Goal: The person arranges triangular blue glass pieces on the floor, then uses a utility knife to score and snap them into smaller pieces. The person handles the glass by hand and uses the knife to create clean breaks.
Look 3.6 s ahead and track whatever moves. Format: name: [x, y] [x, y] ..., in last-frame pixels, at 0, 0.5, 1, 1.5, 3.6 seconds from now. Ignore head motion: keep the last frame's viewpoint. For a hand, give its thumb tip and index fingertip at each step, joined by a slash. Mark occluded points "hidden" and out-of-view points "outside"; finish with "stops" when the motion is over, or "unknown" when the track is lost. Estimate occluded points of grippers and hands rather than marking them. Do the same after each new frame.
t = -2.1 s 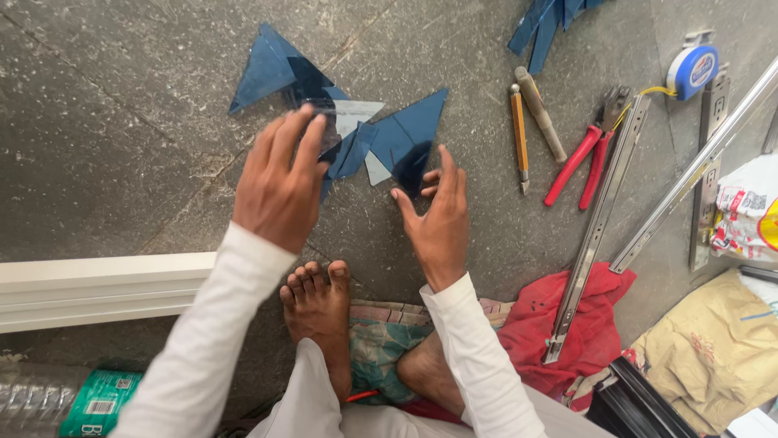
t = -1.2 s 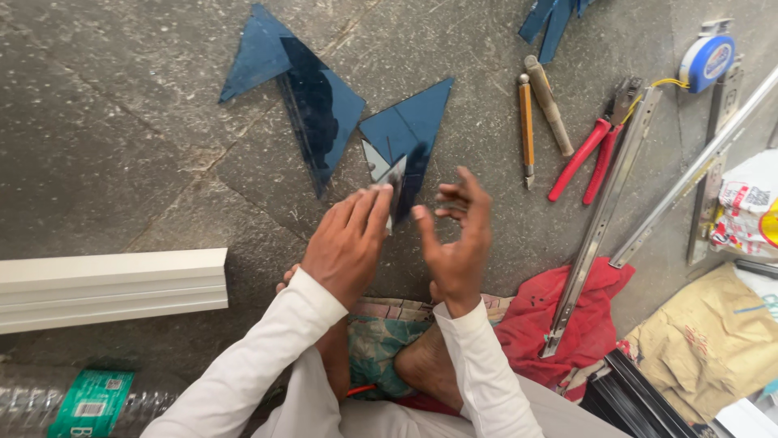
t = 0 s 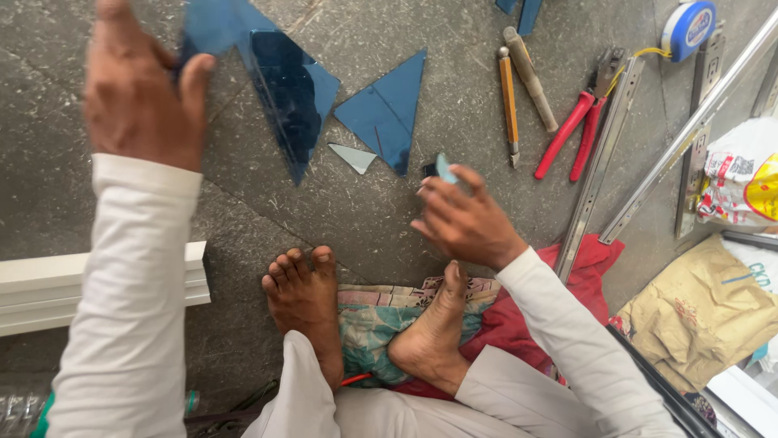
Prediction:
small blue glass triangle: [213, 27] [187, 23] [164, 21] [126, 14] [419, 81]
bunch of small glass shards: [440, 172] [444, 179] [447, 180] [454, 179] hidden
left hand: [200, 72]/[123, 2] [171, 64]/[98, 8] [158, 53]/[101, 7] [122, 48]/[63, 1] [388, 100]/[354, 32]
right hand: [414, 224]/[428, 209] [417, 194]/[462, 164] [424, 194]/[481, 153] [441, 195]/[479, 158] [507, 82]/[480, 68]

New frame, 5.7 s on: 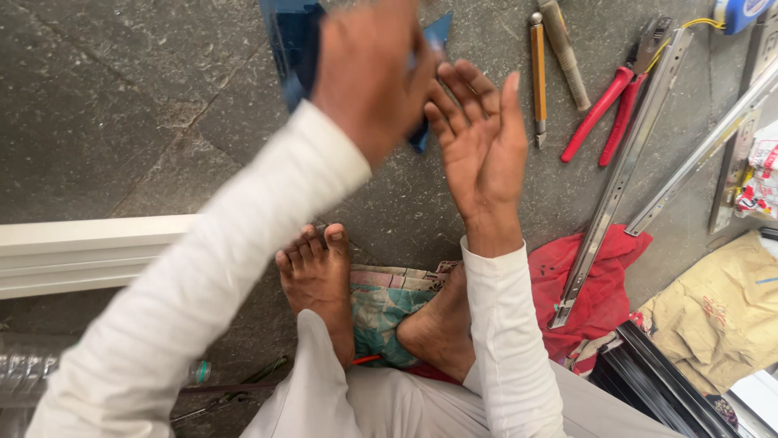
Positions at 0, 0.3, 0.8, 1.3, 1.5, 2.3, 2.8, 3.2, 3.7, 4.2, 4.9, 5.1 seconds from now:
large blue glass triangle: [292, 36] [292, 36] [292, 36] [292, 36] [292, 36] [292, 36] [299, 38] [287, 50] [278, 53] [286, 69] stops
medium blue glass triangle: [432, 49] [432, 49] [432, 49] [432, 49] [432, 49] [432, 49] [399, 74] [382, 66] [374, 65] [373, 76] stops
tiny pale glass triangle: hidden hidden [379, 137] [392, 163] [398, 175] hidden hidden hidden hidden hidden hidden hidden
left hand: [438, 40]/[422, 14] [399, 122]/[397, 98] [362, 163]/[379, 127] [357, 166]/[368, 143] [391, 185]/[389, 151] [365, 148]/[344, 92] [325, 122]/[318, 64] [320, 135]/[310, 71] [318, 139]/[309, 76] stops
right hand: [522, 80]/[463, 65] [527, 75]/[477, 70] [539, 149]/[513, 133] [457, 146]/[454, 125] [451, 154]/[437, 130] [476, 133]/[472, 116] [381, 124]/[388, 68] [373, 104]/[388, 36] [373, 102]/[391, 33] stops

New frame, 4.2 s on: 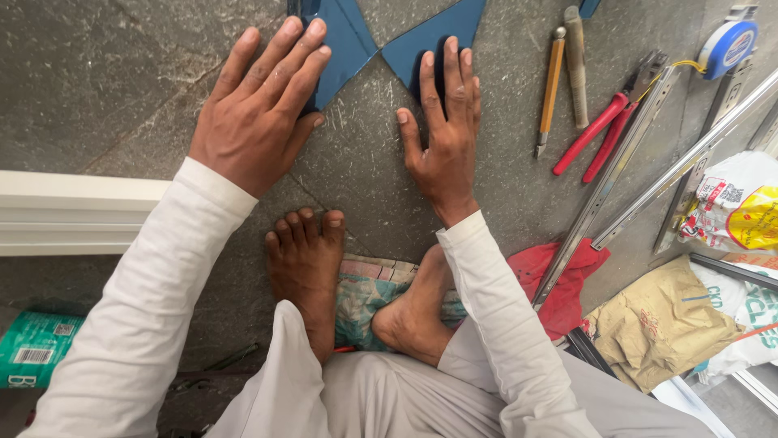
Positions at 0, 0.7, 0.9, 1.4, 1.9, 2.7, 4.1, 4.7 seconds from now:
left hand: [318, 114]/[324, 47] [320, 115]/[324, 51] [321, 118]/[323, 51] [317, 115]/[320, 50] [317, 120]/[321, 53] [208, 46]/[200, 31] [251, 31]/[278, 34] [265, 31]/[282, 33]
right hand: [388, 87]/[420, 20] [391, 87]/[418, 24] [391, 85]/[420, 21] [389, 79]/[415, 15] [387, 79]/[416, 10] [483, 81]/[478, 74] [501, 20]/[471, 34] [503, 17]/[469, 36]

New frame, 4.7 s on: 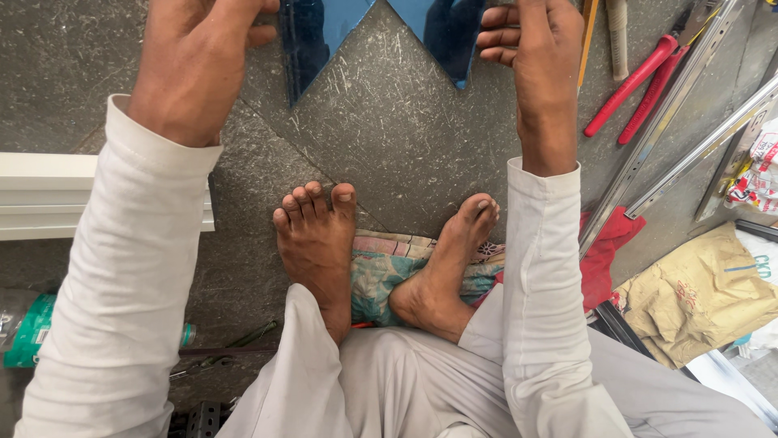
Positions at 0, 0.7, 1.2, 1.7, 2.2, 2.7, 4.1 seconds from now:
medium blue glass triangle: [442, 22] [442, 27] [431, 24] [428, 17] [417, 23] [414, 33] [411, 49]
left hand: outside outside/[270, 16] unknown
right hand: outside outside outside [415, 49]/outside [362, 106]/[404, 33] [351, 113]/[407, 40] [343, 132]/[399, 60]

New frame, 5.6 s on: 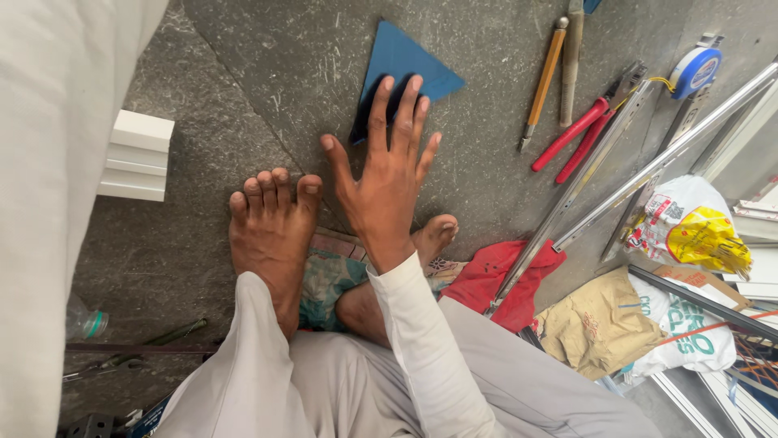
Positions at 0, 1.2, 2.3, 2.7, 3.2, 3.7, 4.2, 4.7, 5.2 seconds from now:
medium blue glass triangle: [401, 79] [406, 47] [406, 60] stops
left hand: [289, 206]/[298, 176] [287, 210]/[300, 172] [289, 197]/[299, 173] [286, 201]/[298, 176] [285, 201]/[297, 175] [299, 181]/[309, 144] [280, 155]/[286, 112] [287, 181]/[279, 136] [284, 193]/[279, 155]
right hand: [325, 133]/[388, 75] [331, 114]/[399, 57] [327, 112]/[396, 59] [320, 108]/[396, 58] [317, 106]/[397, 56] [609, 21]/outside [487, 204]/[480, 167] [445, 239]/[441, 191] [440, 255]/[441, 204]

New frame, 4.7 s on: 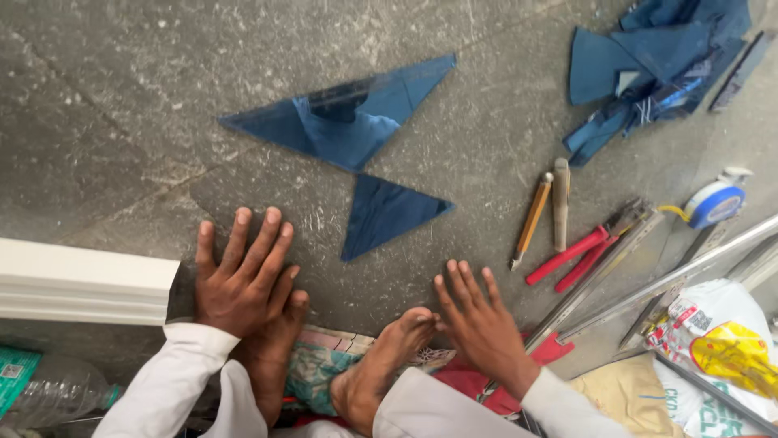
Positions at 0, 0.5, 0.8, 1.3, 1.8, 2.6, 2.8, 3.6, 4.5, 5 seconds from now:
orange-handled glass cutter: [531, 220] [531, 220] [531, 220] [531, 220] [535, 213] [526, 214] [517, 223] [427, 315] [410, 325] [408, 326]
left hand: [293, 264]/[288, 227] [289, 274]/[287, 241] [282, 267]/[289, 237] [282, 256]/[292, 224] [290, 246]/[296, 210] [292, 232]/[300, 194] [288, 230]/[295, 191] [292, 224]/[299, 186] [352, 256]/[373, 223] [348, 252]/[366, 217]
right hand: [441, 322]/[441, 277] [438, 331]/[443, 284] [437, 330]/[444, 280] [518, 264]/[528, 251] [507, 233]/[543, 222] [515, 223]/[533, 223] [503, 230]/[523, 231] [415, 297]/[411, 276] [408, 302]/[395, 271] [406, 303]/[394, 272]

